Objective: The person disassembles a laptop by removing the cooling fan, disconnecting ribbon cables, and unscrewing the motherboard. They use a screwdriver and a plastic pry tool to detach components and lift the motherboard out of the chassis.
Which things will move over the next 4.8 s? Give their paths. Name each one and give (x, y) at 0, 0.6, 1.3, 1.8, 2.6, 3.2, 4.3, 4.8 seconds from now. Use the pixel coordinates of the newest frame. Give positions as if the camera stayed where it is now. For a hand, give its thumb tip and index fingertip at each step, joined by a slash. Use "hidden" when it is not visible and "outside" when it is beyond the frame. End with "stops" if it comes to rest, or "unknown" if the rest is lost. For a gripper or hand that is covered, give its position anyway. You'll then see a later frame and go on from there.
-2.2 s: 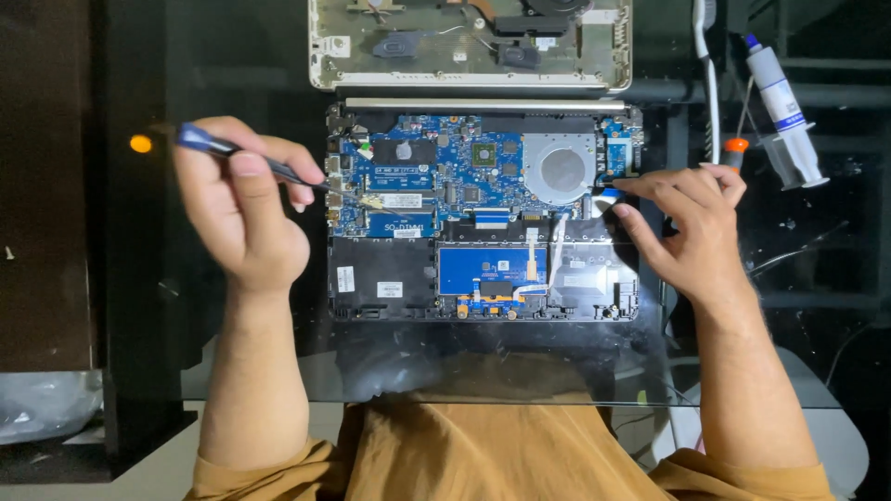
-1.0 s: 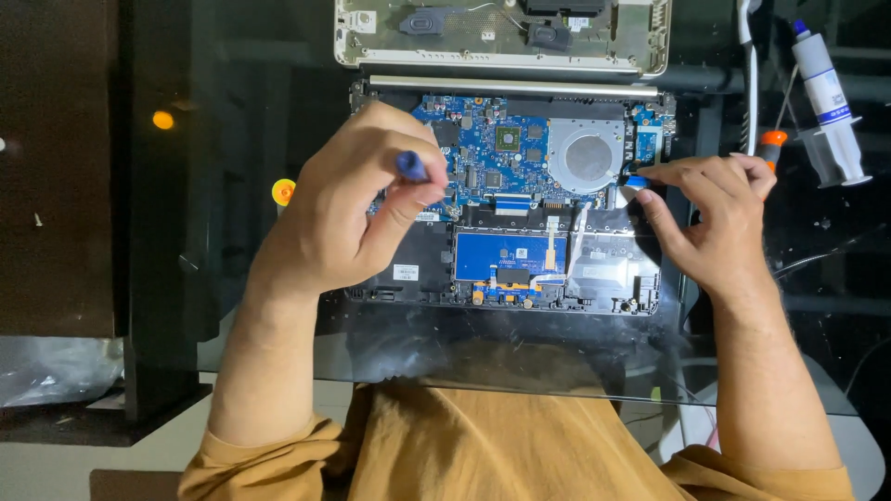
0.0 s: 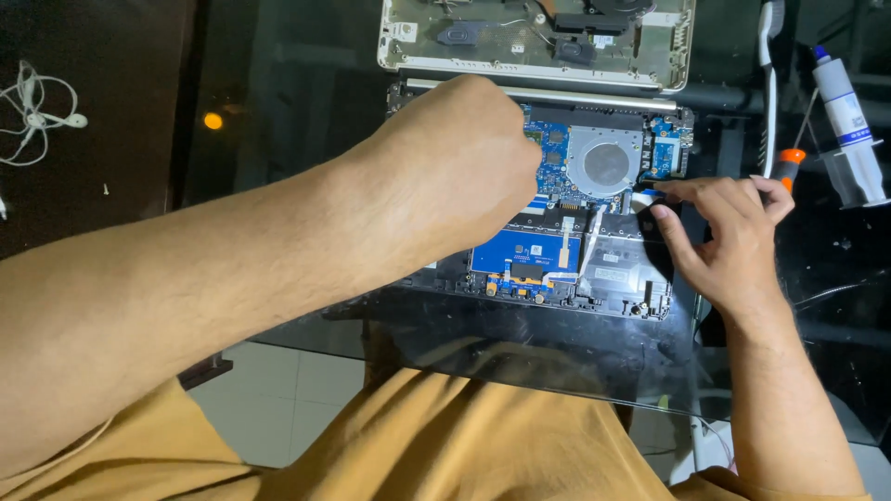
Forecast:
thin black screwdriver with blue cap and taped shaft: hidden hidden hidden hidden hidden hidden (449, 235) (470, 249)
left hand: (455, 176)/(420, 203) (468, 147)/(459, 166) (479, 167)/(470, 178) (464, 161)/(453, 183) (465, 157)/(466, 178) (483, 163)/(467, 194) (428, 223)/(437, 231) (453, 249)/(454, 247)
right hand: (660, 207)/(667, 201) (657, 211)/(662, 201) (657, 206)/(665, 195) (665, 206)/(680, 182) (663, 205)/(689, 176) (664, 204)/(689, 175) (600, 231)/(604, 211) (562, 245)/(562, 247)

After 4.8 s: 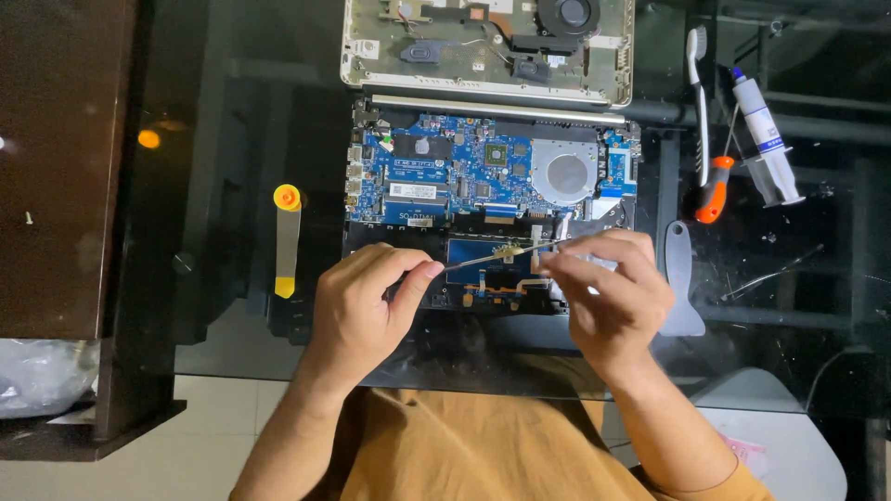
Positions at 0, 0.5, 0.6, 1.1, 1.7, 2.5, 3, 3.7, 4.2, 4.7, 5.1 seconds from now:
thin black screwdriver with blue cap and taped shaft: (452, 267) (464, 276) (465, 276) (450, 274) (266, 211) (272, 209) (269, 208) (275, 205) (267, 199) (327, 206) (330, 207)
left hand: (436, 269)/(435, 267) (451, 279)/(450, 277) (451, 279)/(450, 277) (436, 278)/(435, 275) (254, 211)/(232, 218) (263, 206)/(241, 215) (259, 206)/(238, 213) (263, 202)/(236, 222) (260, 210)/(243, 197) (262, 180)/(275, 223) (292, 164)/(291, 197)
right hand: (540, 259)/(541, 261) (523, 263)/(521, 261) (522, 262)/(522, 260) (515, 281)/(523, 247) (529, 301)/(541, 241) stops

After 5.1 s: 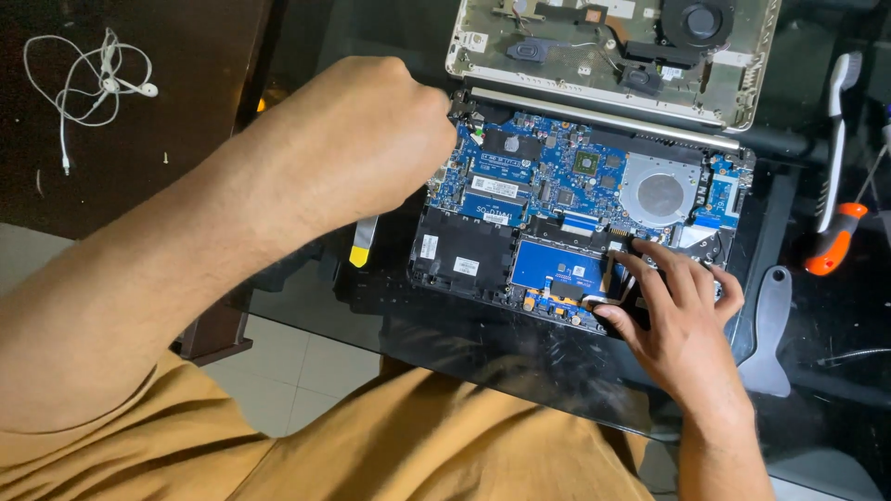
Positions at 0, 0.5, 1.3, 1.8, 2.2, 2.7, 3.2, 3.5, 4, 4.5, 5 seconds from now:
thin black screwdriver with blue cap and taped shaft: (421, 182) (424, 184) (428, 177) hidden hidden hidden (346, 164) (454, 254) (484, 277) (507, 279) (519, 289)
left hand: (395, 136)/(388, 167) (399, 130)/(407, 148) (402, 136)/(414, 142) (393, 126)/(397, 150) (406, 140)/(403, 155) (401, 130)/(387, 168) (379, 177)/(316, 178) (438, 253)/(428, 252) (477, 273)/(475, 275) (503, 292)/(495, 278) (511, 300)/(505, 291)
right hand: (599, 312)/(623, 259) (598, 312)/(622, 261) (599, 312)/(621, 259) (598, 309)/(620, 258) (596, 312)/(617, 259) (598, 312)/(619, 258) (618, 293)/(650, 251) (629, 308)/(634, 255) (627, 282)/(615, 270) (585, 289)/(577, 288) (574, 288)/(562, 287)

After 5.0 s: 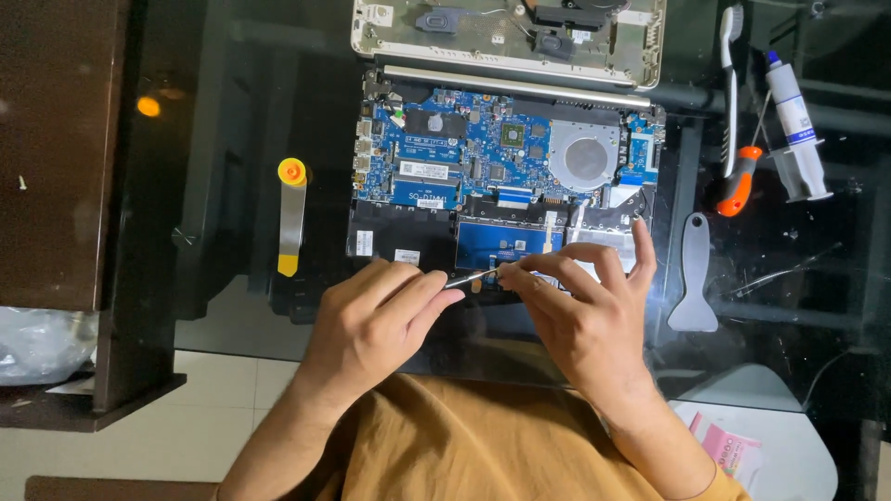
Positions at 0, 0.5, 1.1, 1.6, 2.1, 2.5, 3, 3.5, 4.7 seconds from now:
thin black screwdriver with blue cap and taped shaft: (462, 280) (325, 228) (271, 163) (294, 154) hidden hidden hidden hidden hidden
left hand: (456, 293)/(448, 284) (320, 232)/(309, 227) (269, 161)/(254, 164) (252, 145)/(247, 174) (323, 70)/(308, 95) (333, 104)/(354, 87) (338, 88)/(324, 101) (314, 72)/(296, 91) (333, 86)/(317, 99)
right hand: (516, 270)/(504, 271) (561, 276)/(592, 216) stops

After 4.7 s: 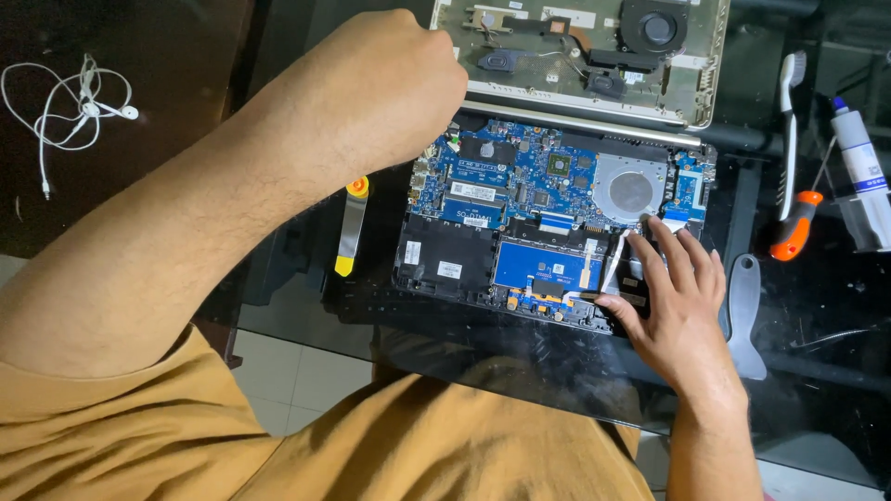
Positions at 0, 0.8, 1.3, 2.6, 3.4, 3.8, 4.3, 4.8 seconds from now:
thin black screwdriver with blue cap and taped shaft: hidden (411, 184) (481, 258) (384, 191) (335, 138) (321, 168) (333, 176) (370, 134)
left hand: (405, 107)/(391, 117) (434, 198)/(415, 184) (479, 257)/(482, 255) (382, 188)/(367, 190) (334, 146)/(320, 147) (321, 174)/(306, 175) (334, 187)/(316, 182) (368, 162)/(366, 154)
right hand: (602, 301)/(633, 239) (653, 290)/(671, 252) (626, 266)/(625, 248) (613, 294)/(637, 262) (474, 160)/(487, 121) (452, 132)/(454, 120) (446, 132)/(454, 123) (461, 143)/(473, 96)

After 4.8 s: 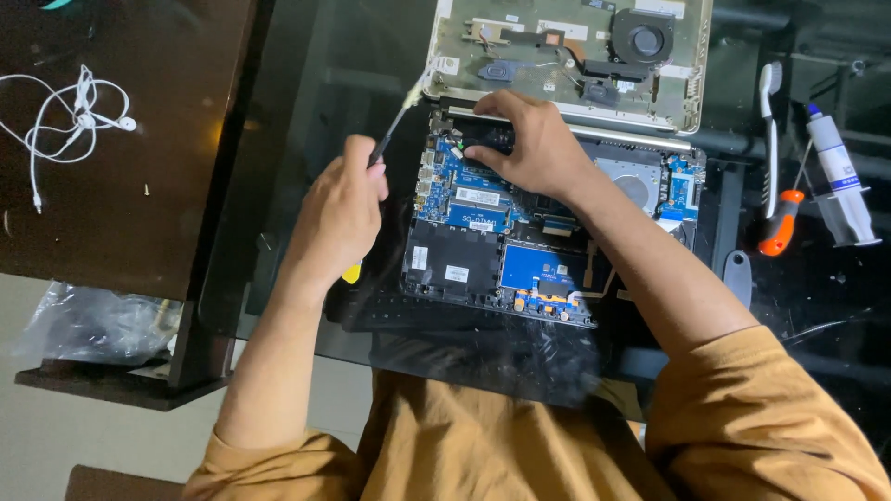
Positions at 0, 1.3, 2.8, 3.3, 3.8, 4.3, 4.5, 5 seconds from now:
thin black screwdriver with blue cap and taped shaft: (381, 146) hidden (370, 167) stops
left hand: (378, 174)/(376, 166) (445, 141)/(446, 121) (455, 142)/(452, 134) (456, 144)/(453, 134) (454, 141)/(454, 129) (444, 125)/(462, 103) (428, 135)/(438, 119) (350, 170)/(329, 144)
right hand: (466, 154)/(477, 109) (467, 152)/(495, 111) (465, 155)/(496, 109) (466, 155)/(498, 103) (469, 156)/(498, 115) (466, 147)/(486, 128) (458, 156)/(468, 144) (464, 114)/(461, 114)

